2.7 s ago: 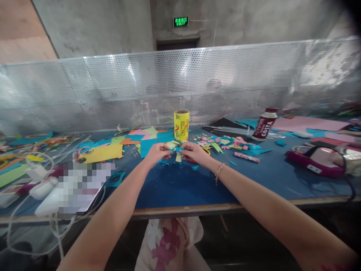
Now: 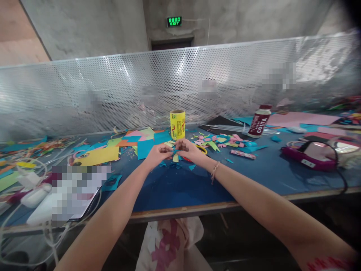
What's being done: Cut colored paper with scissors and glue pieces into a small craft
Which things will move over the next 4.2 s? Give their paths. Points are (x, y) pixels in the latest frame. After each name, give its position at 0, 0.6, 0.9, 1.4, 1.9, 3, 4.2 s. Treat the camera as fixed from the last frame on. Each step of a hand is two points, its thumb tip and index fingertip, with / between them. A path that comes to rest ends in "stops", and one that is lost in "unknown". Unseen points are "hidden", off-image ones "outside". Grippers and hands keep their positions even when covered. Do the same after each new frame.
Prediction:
small green and blue paper craft: (174, 151) (176, 152) (176, 152) (176, 152) (167, 149) (174, 148) (174, 148)
left hand: (175, 153)/(173, 151) (177, 155)/(174, 154) (177, 155)/(174, 153) (177, 155)/(175, 154) (166, 147)/(164, 145) (174, 153)/(173, 151) (175, 153)/(175, 151)
right hand: (177, 153)/(176, 145) (179, 154)/(176, 146) (179, 154)/(176, 145) (179, 154)/(175, 145) (183, 150)/(178, 144) (177, 149)/(178, 140) (178, 149)/(177, 140)

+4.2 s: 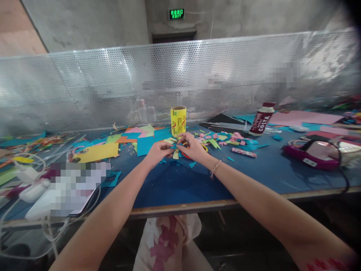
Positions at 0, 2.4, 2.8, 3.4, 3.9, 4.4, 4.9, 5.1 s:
small green and blue paper craft: (174, 145) (162, 145) (163, 145) (170, 146) (170, 143) (168, 141) (161, 142) (162, 142)
left hand: (176, 150)/(175, 148) (161, 144)/(158, 142) (162, 144)/(159, 141) (173, 150)/(168, 145) (173, 145)/(171, 147) (169, 144)/(169, 146) (160, 140)/(159, 141) (161, 140)/(160, 141)
right hand: (178, 146)/(178, 137) (189, 142)/(190, 138) unknown

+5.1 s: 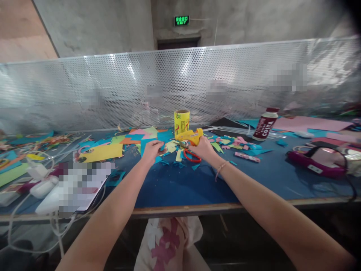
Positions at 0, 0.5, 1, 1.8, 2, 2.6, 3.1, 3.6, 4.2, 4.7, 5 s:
yellow hot glue gun: (191, 136) (191, 136) (191, 136) (188, 138) (184, 147) (181, 150) stops
right hand: (189, 146)/(190, 141) (192, 145)/(192, 141) (193, 145)/(190, 138) (186, 145)/(192, 142) (186, 152)/(191, 150) (182, 161)/(181, 163) (178, 168)/(181, 165) (182, 168)/(180, 169) (184, 168)/(180, 169) (185, 164)/(178, 166) (181, 168)/(178, 168)

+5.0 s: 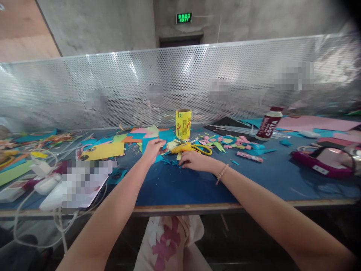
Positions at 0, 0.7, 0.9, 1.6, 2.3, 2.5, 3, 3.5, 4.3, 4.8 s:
small green and blue paper craft: (169, 142) (171, 144) (174, 144) (177, 145) stops
small blue paper piece: (180, 166) (187, 143) (186, 142) (184, 144) stops
left hand: (167, 141)/(166, 143) (170, 143)/(168, 144) (173, 145)/(171, 146) (175, 145)/(174, 148) stops
right hand: (183, 167)/(179, 167) (186, 147)/(188, 145) (186, 146)/(187, 143) (184, 145)/(187, 145) (184, 145)/(186, 143) (184, 146)/(185, 142) (185, 145)/(187, 142) stops

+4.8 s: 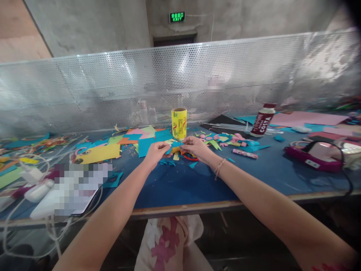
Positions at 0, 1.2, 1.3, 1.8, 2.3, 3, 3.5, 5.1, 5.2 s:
right hand: (180, 147)/(184, 143) (182, 146)/(182, 141) (182, 147)/(182, 141) (183, 148)/(181, 140) (183, 148)/(181, 140) (181, 145)/(182, 140) (180, 145)/(182, 144) (186, 154)/(192, 149) (185, 153)/(192, 149)

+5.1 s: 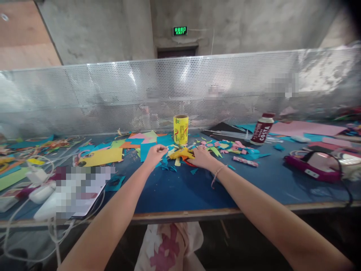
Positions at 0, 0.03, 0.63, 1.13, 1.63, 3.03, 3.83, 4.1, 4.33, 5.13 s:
yellow hot glue gun: (182, 154) (182, 153) (187, 141) (187, 140) (188, 142) (187, 142) (178, 153) stops
right hand: (187, 160)/(193, 155) (187, 159)/(193, 155) (191, 151)/(193, 147) (188, 148)/(192, 148) (191, 149)/(194, 149) (187, 149)/(194, 148) (174, 169)/(174, 167) (177, 167)/(174, 168) (177, 171)/(175, 173) (177, 152)/(179, 153)

